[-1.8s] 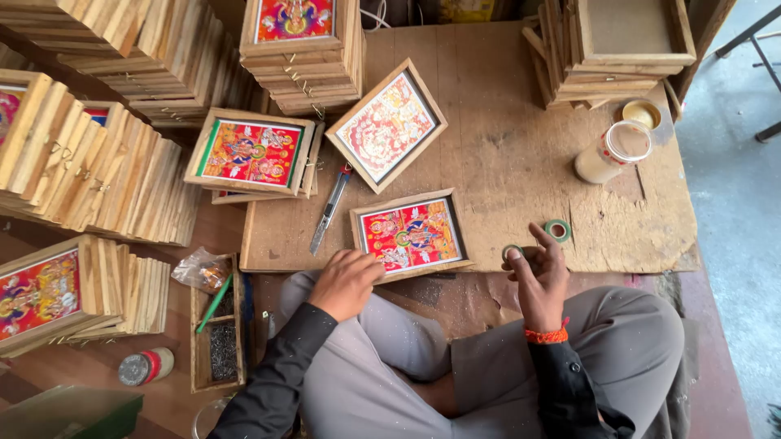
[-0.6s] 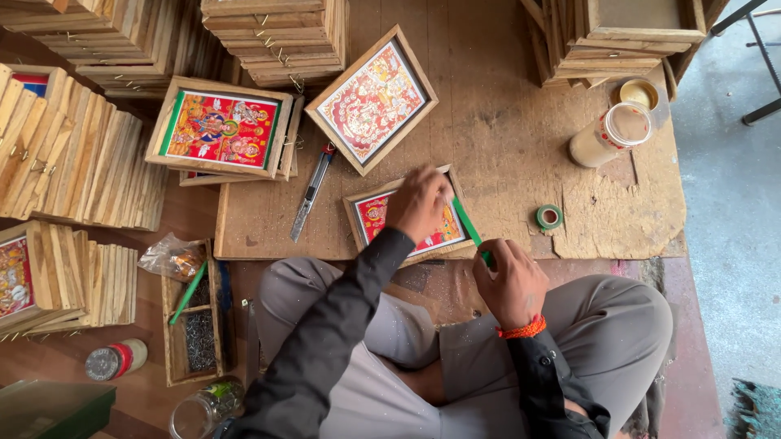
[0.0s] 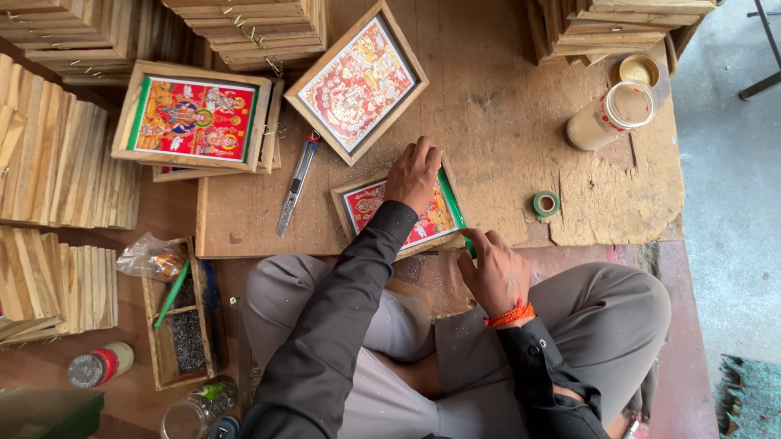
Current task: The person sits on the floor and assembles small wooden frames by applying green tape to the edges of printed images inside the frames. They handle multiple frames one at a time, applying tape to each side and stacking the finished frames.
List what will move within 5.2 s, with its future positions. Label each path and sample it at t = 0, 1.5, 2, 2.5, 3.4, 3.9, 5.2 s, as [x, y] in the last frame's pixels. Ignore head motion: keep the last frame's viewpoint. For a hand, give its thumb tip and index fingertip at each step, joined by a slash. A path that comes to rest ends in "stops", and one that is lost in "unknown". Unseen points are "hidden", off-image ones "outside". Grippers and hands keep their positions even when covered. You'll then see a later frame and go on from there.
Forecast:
green tape roll: [471, 248] [473, 249] [475, 247] [480, 250] [475, 254] [484, 250] [486, 228]
wooden frame with red three-deity print: [400, 210] [400, 210] [404, 207] [404, 207] [402, 206] [403, 207] [414, 199]
left hand: [429, 161]/[431, 156] [428, 213]/[458, 227] [463, 173]/[457, 169] [440, 214]/[439, 207] [420, 217]/[431, 207] [430, 211]/[457, 219] [406, 236]/[398, 210]
right hand: [464, 251]/[464, 230] [467, 253]/[468, 216] [471, 255]/[470, 213] [473, 251]/[470, 217] [469, 260]/[466, 215] [475, 248]/[484, 210] [485, 228]/[508, 192]

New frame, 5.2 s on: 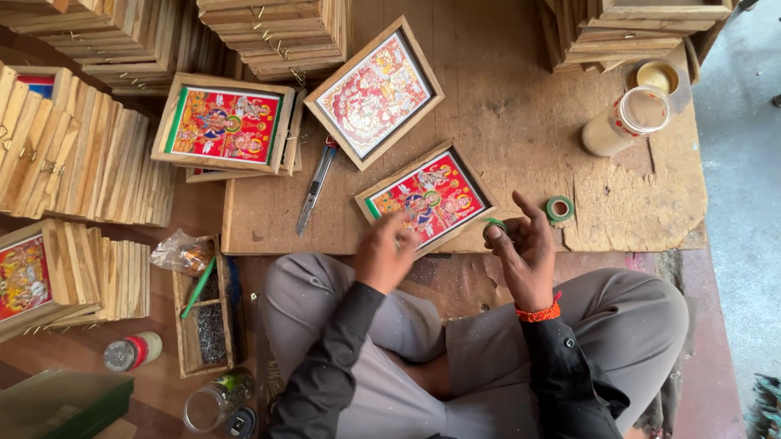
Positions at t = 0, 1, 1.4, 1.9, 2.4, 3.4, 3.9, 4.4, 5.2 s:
wooden frame with red three-deity print: [425, 200] [425, 199] [422, 200] [420, 211] [423, 213] [426, 216] [433, 223] [426, 219] [421, 217]
left hand: [417, 236]/[410, 211] [450, 152]/[442, 155] [453, 152]/[443, 156] [451, 165]/[439, 164] [454, 221]/[485, 228] [454, 214]/[471, 215] [414, 230]/[412, 212] [419, 236]/[413, 234] [458, 229]/[460, 222]
right hand: [493, 228]/[517, 194] [496, 222]/[488, 207] [495, 216]/[484, 200] [494, 241]/[482, 217] [487, 244]/[487, 207] [496, 245]/[492, 212] [493, 249]/[492, 212] [489, 249]/[488, 212] [486, 245]/[484, 210]

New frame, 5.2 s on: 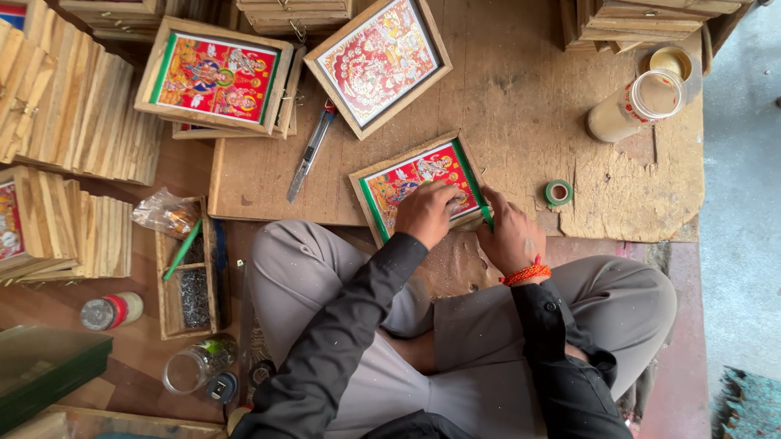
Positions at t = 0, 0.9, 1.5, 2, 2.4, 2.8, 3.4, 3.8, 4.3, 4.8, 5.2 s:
green tape roll: [489, 219] [487, 220] [490, 221] [511, 210] [496, 215] [497, 215] [486, 206] [484, 210] [466, 220] [493, 227] [489, 225]
wooden frame with red three-deity print: [419, 190] [416, 192] [422, 190] [347, 153] [196, 71] stops
wooden frame with maroon and white deity print: [377, 63] [377, 63] [377, 63] [377, 63] [377, 63] [385, 81] [415, 188] stops
left hand: [455, 205]/[458, 199] [463, 207]/[470, 202] [458, 223]/[455, 203] [331, 215]/[340, 194] [198, 141]/[201, 108] [379, 144]/[376, 120] [451, 247]/[438, 226] [455, 215]/[468, 222] [461, 221]/[462, 217] [450, 132]/[443, 134] [453, 140]/[448, 138]
right hand: [483, 223]/[484, 187] [491, 230]/[484, 187] [490, 234]/[488, 188] [507, 210]/[535, 165] [489, 216]/[512, 170] [491, 215]/[515, 168] [488, 206]/[509, 164] [483, 214]/[491, 200] [474, 220]/[476, 223] [487, 224]/[489, 218] [485, 229]/[477, 201]

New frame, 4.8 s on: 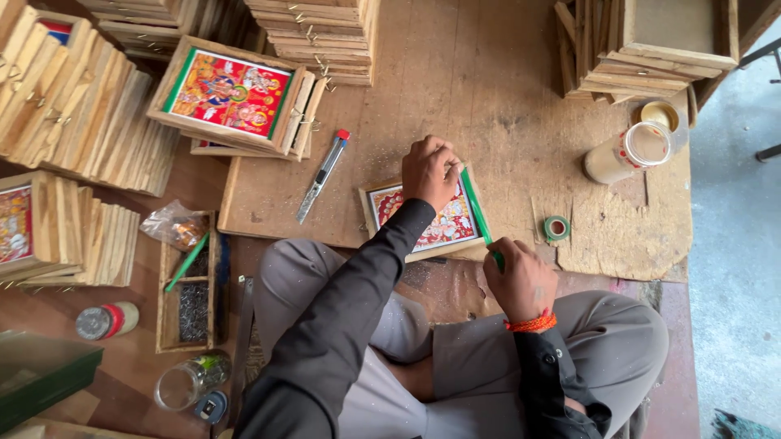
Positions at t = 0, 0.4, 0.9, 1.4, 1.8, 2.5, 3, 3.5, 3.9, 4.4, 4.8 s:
green tape roll: [497, 257] [493, 255] [488, 252] [484, 250] [485, 252] [489, 250] [489, 254] [489, 252] [483, 257] [497, 244] [499, 234]
wooden frame with maroon and white deity print: [423, 213] [424, 211] [420, 211] [423, 215] [424, 216] [417, 209] [417, 209] [415, 209] [417, 208] [422, 211] [412, 192]
left hand: [458, 165]/[452, 167] [461, 173]/[456, 171] [459, 170]/[452, 159] [455, 224]/[480, 234] [460, 193]/[464, 174] [540, 198]/[550, 199] [446, 229]/[454, 224] [445, 229]/[453, 228] [448, 203]/[452, 192] [411, 180]/[417, 170] [393, 235]/[390, 225]
right hand: [491, 254]/[493, 249] [489, 258]/[481, 231] [482, 254]/[478, 232] [482, 262]/[487, 212] [482, 262]/[487, 214] [483, 258]/[490, 239] [481, 254]/[483, 215] [486, 255]/[480, 216] [484, 267]/[484, 215] [491, 247]/[504, 207] [500, 225]/[519, 194]

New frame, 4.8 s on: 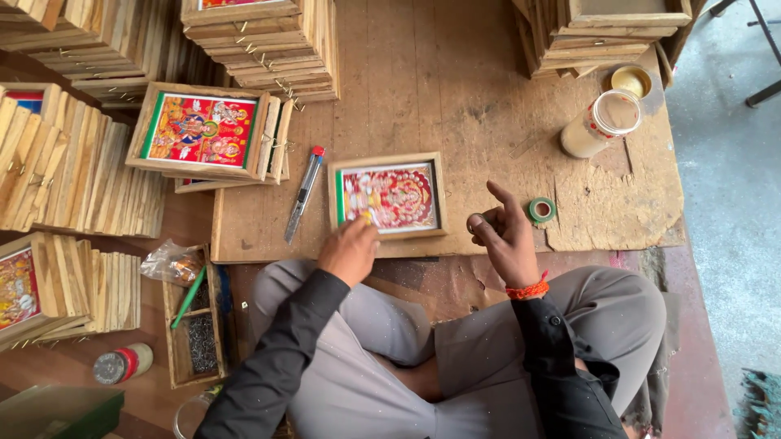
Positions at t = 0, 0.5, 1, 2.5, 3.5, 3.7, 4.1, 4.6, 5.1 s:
green tape roll: [476, 227] [461, 226] [462, 223] hidden [454, 235] [454, 233] [457, 234] [462, 236] [467, 237]
wooden frame with maroon and white deity print: [387, 198] [385, 225] [385, 225] [392, 219] [391, 225] [394, 220] [391, 213] [393, 223] [393, 223]
left hand: [376, 243]/[372, 233] [457, 243]/[452, 238] [448, 235]/[451, 224] [420, 174]/[415, 176] [426, 208]/[434, 211] [411, 185]/[415, 176] [429, 229]/[445, 224] [526, 155]/[519, 142] [427, 214]/[430, 204]
right hand: [474, 218]/[490, 184] [468, 227]/[463, 208] [466, 227]/[463, 209] [459, 246]/[450, 226] [453, 242]/[452, 211] [456, 244]/[453, 210] [458, 247]/[454, 209] [458, 252]/[462, 237] [462, 242]/[454, 208]

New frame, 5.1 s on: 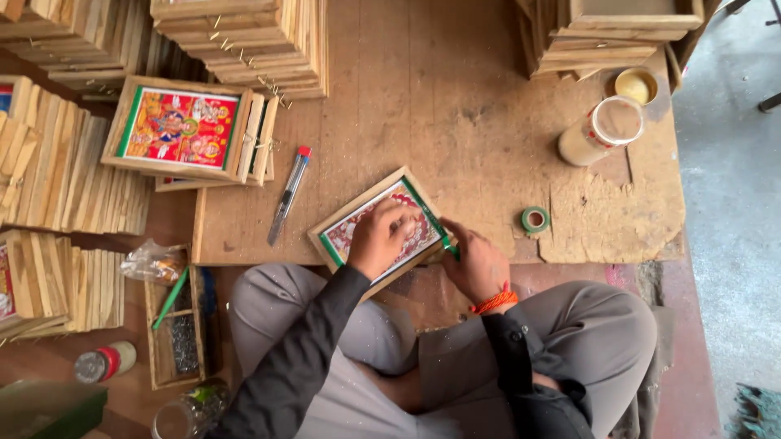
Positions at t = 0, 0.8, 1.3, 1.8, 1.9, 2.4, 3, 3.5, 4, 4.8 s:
green tape roll: [453, 250] [451, 255] [448, 254] [472, 240] [469, 242] [460, 243] [465, 241] [504, 224] [502, 220] [453, 240]
wooden frame with maroon and white deity print: [379, 232] [372, 231] [370, 230] [299, 179] [231, 144] [170, 122] stops
wooden frame with red and yellow deity print: outside outside outside outside outside outside outside [374, 148] [372, 226] [364, 238]
left hand: [412, 224]/[415, 214] [405, 250]/[419, 240] [421, 236]/[412, 222] [291, 252]/[301, 235] [218, 222]/[225, 204] [186, 107]/[179, 69] [259, 23]/outside [293, 141]/[292, 140] [348, 282]/[349, 276] [439, 254]/[436, 245]
right hand: [448, 255]/[441, 218] [446, 259]/[437, 219] [447, 264]/[440, 220] [466, 229]/[485, 193] [463, 231]/[483, 195] [451, 234]/[471, 197] [454, 232]/[475, 195] [510, 219]/[541, 193] [513, 219]/[519, 194] [461, 244]/[461, 225]

